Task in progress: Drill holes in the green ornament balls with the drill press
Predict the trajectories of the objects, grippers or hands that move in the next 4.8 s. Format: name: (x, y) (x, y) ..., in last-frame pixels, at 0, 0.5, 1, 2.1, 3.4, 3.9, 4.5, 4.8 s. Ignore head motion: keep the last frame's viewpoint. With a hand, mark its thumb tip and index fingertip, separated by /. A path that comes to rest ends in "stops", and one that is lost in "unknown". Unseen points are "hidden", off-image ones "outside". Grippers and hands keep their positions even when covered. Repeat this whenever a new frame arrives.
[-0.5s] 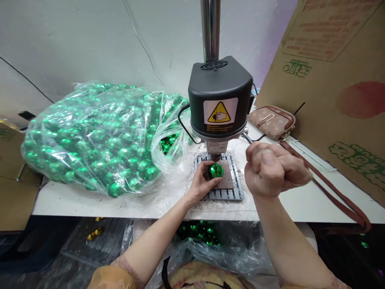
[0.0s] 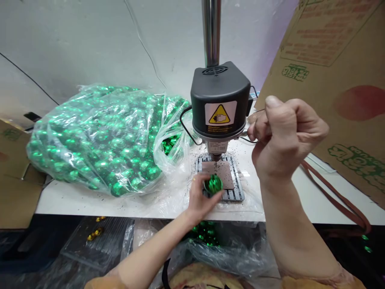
shiny green ornament ball: hidden hidden hidden (208, 165) (216, 171) (216, 172) (219, 238) hidden
left hand: (222, 194)/(213, 181) (180, 161)/(186, 157) (178, 141)/(180, 136) (208, 163)/(199, 160) (221, 175)/(214, 165) (222, 176)/(214, 165) (226, 253)/(221, 241) (189, 185)/(196, 185)
right hand: (268, 98)/(272, 133) (271, 102)/(268, 136) (271, 103)/(267, 136) (275, 105)/(275, 139) (267, 137)/(274, 163) (259, 152)/(270, 174) (272, 106)/(268, 140) (273, 106)/(266, 139)

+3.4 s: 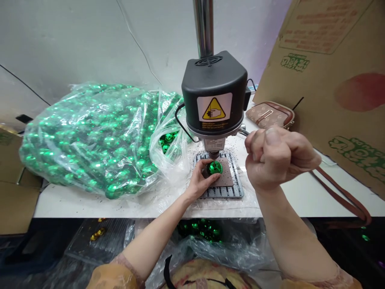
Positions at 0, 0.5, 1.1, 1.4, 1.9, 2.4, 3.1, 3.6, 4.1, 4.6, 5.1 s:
shiny green ornament ball: (215, 169) (215, 169) (219, 236) hidden hidden hidden hidden hidden hidden hidden hidden
shiny green ornament ball: hidden hidden hidden hidden hidden (189, 154) (211, 165) (215, 169) stops
left hand: (220, 173)/(212, 162) (220, 173)/(212, 163) (226, 250)/(221, 239) (187, 184)/(194, 183) (169, 149)/(170, 142) (185, 147)/(186, 145) (213, 168)/(208, 158) (220, 176)/(212, 162) stops
right hand: (265, 133)/(273, 160) (258, 149)/(269, 171) (270, 98)/(267, 136) (271, 98)/(264, 135) (273, 100)/(266, 136) (273, 102)/(265, 135) (273, 102)/(277, 138) (273, 103)/(277, 138) (268, 125)/(273, 155) (257, 143)/(275, 168) (255, 150)/(273, 172)

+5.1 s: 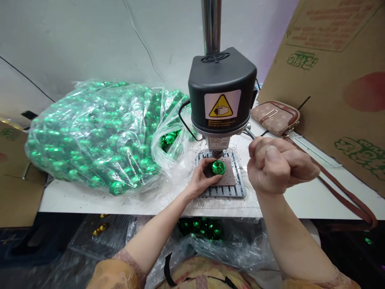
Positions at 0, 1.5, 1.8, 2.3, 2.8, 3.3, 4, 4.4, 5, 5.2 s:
drill press feed lever: (251, 135) (249, 124) (249, 123) (250, 126) (251, 126) (252, 126) (250, 134) (250, 133) (249, 137) (249, 131)
shiny green ornament ball: hidden hidden (178, 140) (204, 162) (213, 165) (217, 168) stops
left hand: (223, 175)/(215, 161) (173, 141)/(176, 138) (183, 139)/(184, 136) (208, 164)/(203, 155) (219, 169)/(211, 156) (222, 176)/(215, 160) stops
right hand: (261, 149)/(279, 171) (277, 73)/(281, 114) (279, 73)/(281, 115) (281, 74)/(283, 115) (278, 72)/(283, 117) (281, 74)/(283, 116) (275, 129)/(279, 157) (267, 140)/(278, 165) (261, 152)/(274, 172) (273, 121)/(275, 154)

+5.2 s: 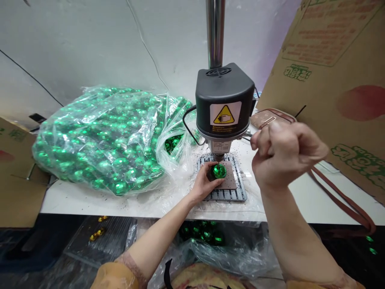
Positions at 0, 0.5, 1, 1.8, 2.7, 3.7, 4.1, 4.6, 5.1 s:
shiny green ornament ball: (218, 172) (215, 246) hidden hidden hidden hidden hidden hidden hidden
shiny green ornament ball: hidden hidden hidden (191, 156) (215, 167) (219, 171) stops
left hand: (225, 178)/(217, 165) (220, 259)/(224, 250) (177, 147)/(182, 144) (190, 152)/(188, 147) (218, 172)/(210, 162) (223, 179)/(216, 166) stops
right hand: (270, 129)/(272, 158) (274, 108)/(270, 139) (275, 108)/(270, 141) (274, 111)/(271, 141) (278, 112)/(279, 144) (273, 129)/(276, 158) (267, 142)/(276, 167) (262, 152)/(275, 172) (270, 106)/(276, 138)

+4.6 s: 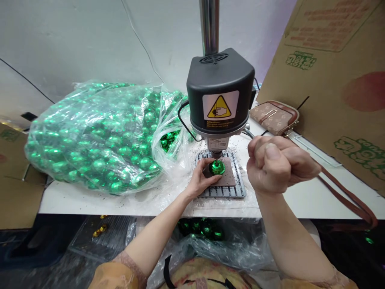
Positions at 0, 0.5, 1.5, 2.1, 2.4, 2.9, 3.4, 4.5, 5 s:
drill press feed lever: (250, 135) (249, 129) (247, 127) (248, 128) (249, 129) (250, 129) (250, 132) (249, 136) (249, 129)
shiny green ornament ball: hidden hidden hidden (199, 161) (207, 163) (215, 167) stops
right hand: (262, 148)/(276, 169) (272, 96)/(278, 133) (278, 86)/(274, 126) (281, 84)/(275, 125) (283, 84)/(281, 124) (281, 83)/(284, 124) (279, 114)/(281, 150) (262, 149)/(274, 171) (271, 89)/(280, 126)

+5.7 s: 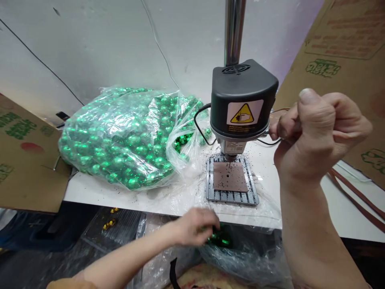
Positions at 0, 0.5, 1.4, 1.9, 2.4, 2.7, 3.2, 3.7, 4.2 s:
drill press feed lever: (268, 132) (268, 131) (271, 134) (273, 134) (273, 134) (272, 135) (268, 137) (269, 140) (269, 142)
shiny green ornament ball: hidden hidden (219, 168) (225, 168) (229, 172) stops
left hand: (206, 223)/(215, 224) (194, 144)/(197, 138) (222, 166)/(218, 157) (230, 173)/(224, 160) (234, 180)/(228, 164) stops
right hand: (304, 94)/(300, 131) (307, 95)/(294, 134) (305, 100)/(298, 137) (307, 101)/(305, 138) (306, 100)/(305, 138) (306, 109)/(304, 147) (293, 137)/(299, 165) (286, 148)/(299, 173) (286, 150)/(293, 176)

